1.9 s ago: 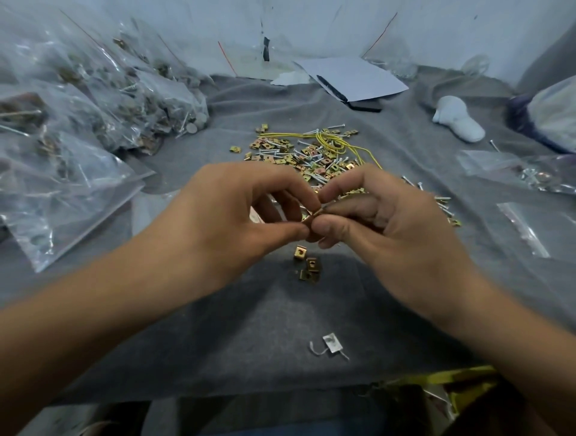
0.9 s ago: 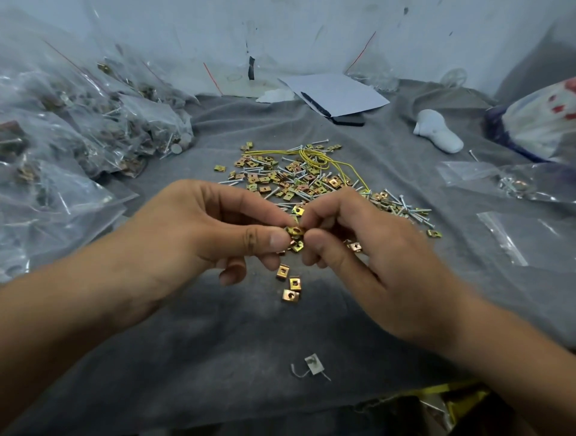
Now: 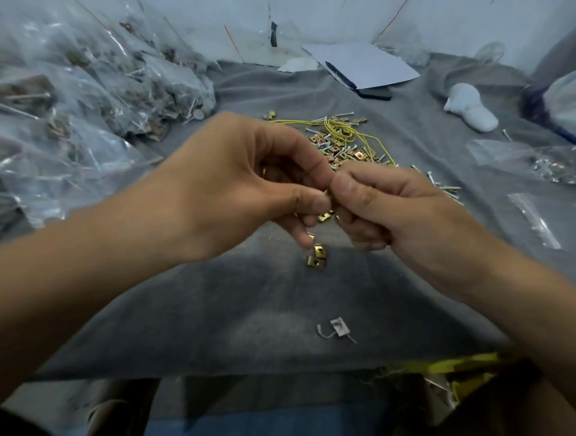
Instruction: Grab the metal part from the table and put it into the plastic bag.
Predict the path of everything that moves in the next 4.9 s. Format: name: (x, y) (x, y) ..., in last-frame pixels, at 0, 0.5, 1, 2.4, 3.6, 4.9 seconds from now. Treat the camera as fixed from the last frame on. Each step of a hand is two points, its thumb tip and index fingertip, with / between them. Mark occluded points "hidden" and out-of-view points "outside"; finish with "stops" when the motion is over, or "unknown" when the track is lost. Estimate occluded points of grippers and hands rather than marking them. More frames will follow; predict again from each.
small clear zip bag: (158, 185) (158, 185) hidden (289, 146) (293, 182) (324, 192)
brass square clip nut: (330, 194) (331, 229) (345, 247) stops
brass square clip nut: (326, 193) (297, 229) (301, 248) stops
left hand: (325, 208)/(328, 195) (298, 234)/(301, 228) (289, 218)/(287, 203) (278, 154)/(266, 147) (350, 227)/(329, 149) (371, 244)/(363, 133)
right hand: (335, 183)/(345, 213) (335, 232)/(336, 235) (339, 224)/(333, 205) (337, 178)/(321, 173) (305, 168)/(346, 176) (316, 196)/(306, 173)

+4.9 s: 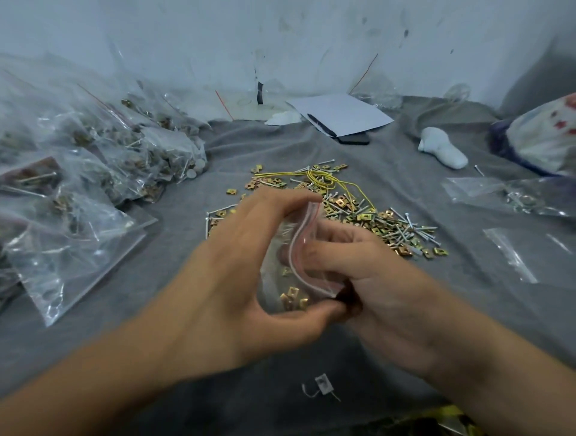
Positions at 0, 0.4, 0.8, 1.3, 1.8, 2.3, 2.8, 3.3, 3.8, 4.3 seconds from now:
small clear zip bag: (292, 261) (287, 255) (285, 252) (281, 249) (265, 253) (264, 256) (271, 263) (277, 270) (254, 277) (268, 276)
brass square clip nut: (325, 300) (325, 300) (325, 300) (325, 300) (325, 300) (325, 300) (325, 300) (325, 300) (324, 301) (286, 261)
right hand: (285, 265)/(275, 246) (280, 248)/(285, 260) unknown

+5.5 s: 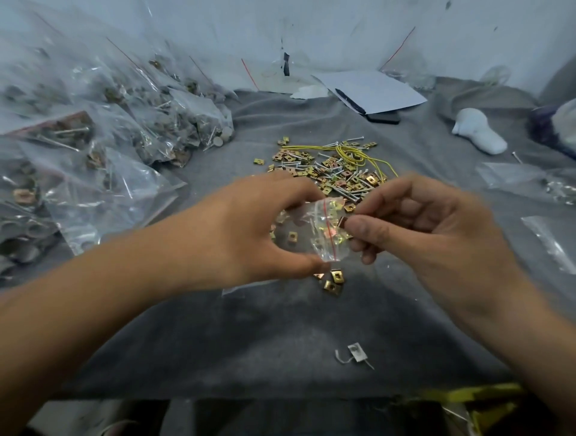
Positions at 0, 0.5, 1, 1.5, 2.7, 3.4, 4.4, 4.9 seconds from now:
small clear zip bag: (311, 234) (298, 217) (247, 130) (214, 122) (294, 185) (269, 162) (275, 162) (325, 214)
brass square clip nut: (318, 274) (318, 274) (311, 274) (327, 227) hidden hidden hidden hidden
brass square clip nut: (337, 276) (337, 276) (337, 276) (337, 276) (337, 276) (357, 237) hidden hidden
brass square clip nut: (332, 288) (332, 288) (332, 288) (332, 288) (332, 288) (332, 288) (334, 290) (375, 201)
left hand: (329, 266)/(327, 210) (334, 242)/(322, 203) (217, 53)/(279, 78) (169, 17)/(280, 55) (317, 179)/(316, 167) (288, 180)/(288, 145) (298, 156)/(304, 142) (337, 219)/(335, 213)
right hand: (353, 232)/(361, 219) (363, 199)/(370, 185) (320, 282)/(318, 272) (337, 239)/(330, 218) (365, 216)/(361, 189) (358, 253)/(362, 235) (333, 301)/(324, 282) (390, 213)/(386, 194)

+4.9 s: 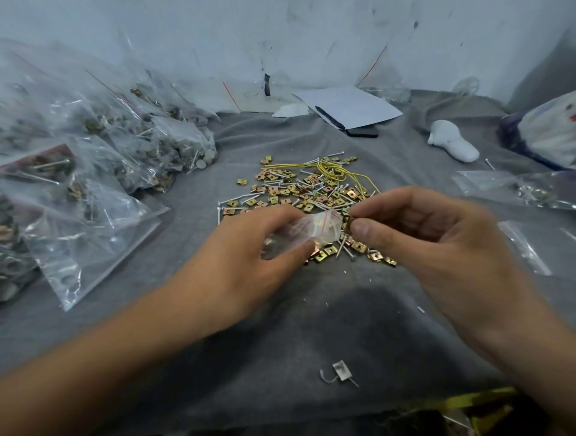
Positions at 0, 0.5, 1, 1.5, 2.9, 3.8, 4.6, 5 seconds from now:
small clear zip bag: (304, 234) (305, 227) (194, 151) (205, 160) (287, 245) (233, 202) (246, 211) (290, 222)
silver nails: hidden hidden hidden (327, 221) (312, 237) (254, 228) (235, 262) hidden
silver nails: hidden hidden hidden hidden hidden hidden (376, 210) (366, 195)
left hand: (315, 238)/(314, 232) (323, 237)/(316, 239) (193, 114)/(221, 127) (202, 122)/(229, 134) (322, 263)/(317, 242) (244, 148)/(259, 147) (262, 169)/(279, 166) (312, 233)/(322, 218)
right hand: (361, 232)/(358, 213) (353, 214)/(355, 205) (325, 210)/(330, 203) (326, 219)/(328, 216) (311, 240)/(317, 220) (348, 238)/(350, 238) (384, 216)/(384, 216) (378, 200)/(376, 192)

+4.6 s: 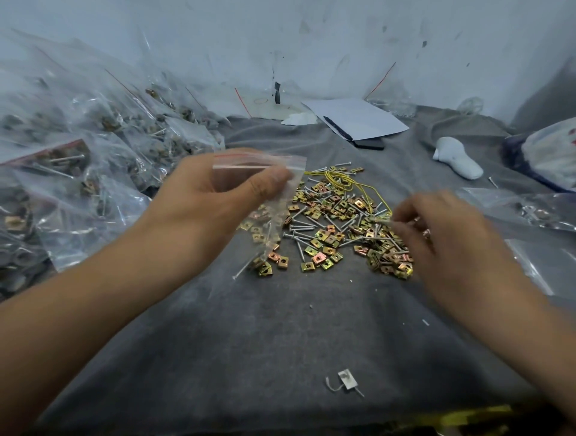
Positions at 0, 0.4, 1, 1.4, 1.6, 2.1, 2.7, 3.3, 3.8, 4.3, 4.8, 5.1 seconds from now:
small clear zip bag: (261, 216) (303, 228) (316, 235) (320, 249) (319, 245) (257, 175) (245, 185) (251, 190) (303, 219) (317, 227) (304, 220) (296, 223)
silver nails: (385, 221) (379, 207) (361, 214) (341, 237) hidden hidden hidden hidden hidden hidden hidden hidden
pair of silver nails: hidden hidden hidden hidden hidden hidden hidden (312, 232) (352, 159) (346, 162) (348, 165) (336, 193)
left hand: (280, 175)/(296, 174) (325, 241)/(334, 227) (336, 254)/(343, 235) (343, 254)/(341, 242) (340, 255)/(335, 252) (244, 126)/(275, 142) (240, 142)/(267, 163) (247, 152)/(271, 168) (305, 200)/(329, 211) (312, 206)/(335, 229) (298, 184)/(331, 204) (298, 182)/(328, 208)
right hand: (392, 228)/(393, 228) (391, 212)/(390, 204) (370, 224)/(367, 212) (355, 248)/(347, 231) (353, 250)/(354, 221) (353, 236)/(348, 230) (357, 216)/(360, 216) (310, 227)/(316, 230) (357, 174)/(355, 180) (350, 173)/(342, 172) (349, 182)/(344, 180) (343, 211)/(345, 210)

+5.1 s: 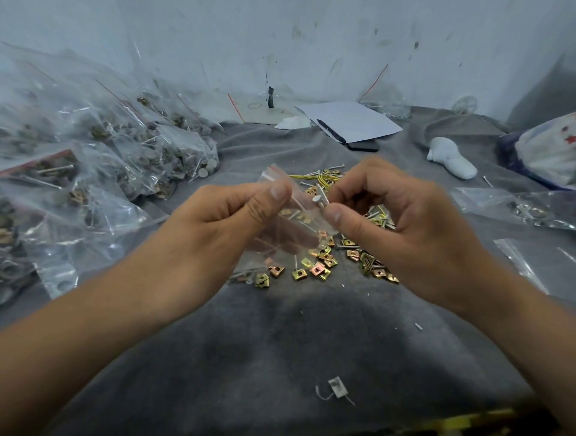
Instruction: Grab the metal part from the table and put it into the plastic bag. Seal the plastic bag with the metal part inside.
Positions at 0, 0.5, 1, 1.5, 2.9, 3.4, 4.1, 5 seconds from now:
small clear zip bag: (281, 229) (288, 235) (274, 248) (294, 239) (310, 245) (290, 233) (322, 249) (314, 231)
pair of silver nails: (321, 198) (375, 172) (382, 187) (340, 221) hidden hidden hidden hidden
left hand: (280, 188)/(313, 213) (289, 197)/(312, 222) (300, 229)/(274, 220) (327, 241)/(295, 223) (337, 253)/(325, 239) (300, 188)/(311, 189) (287, 206)/(278, 185) (276, 195)/(262, 175)
right hand: (329, 215)/(331, 215) (373, 185)/(365, 192) (382, 198)/(380, 202) (354, 228)/(353, 224) (348, 243)/(346, 231) (331, 209)/(340, 177) (344, 196)/(363, 160) (327, 194)/(336, 177)

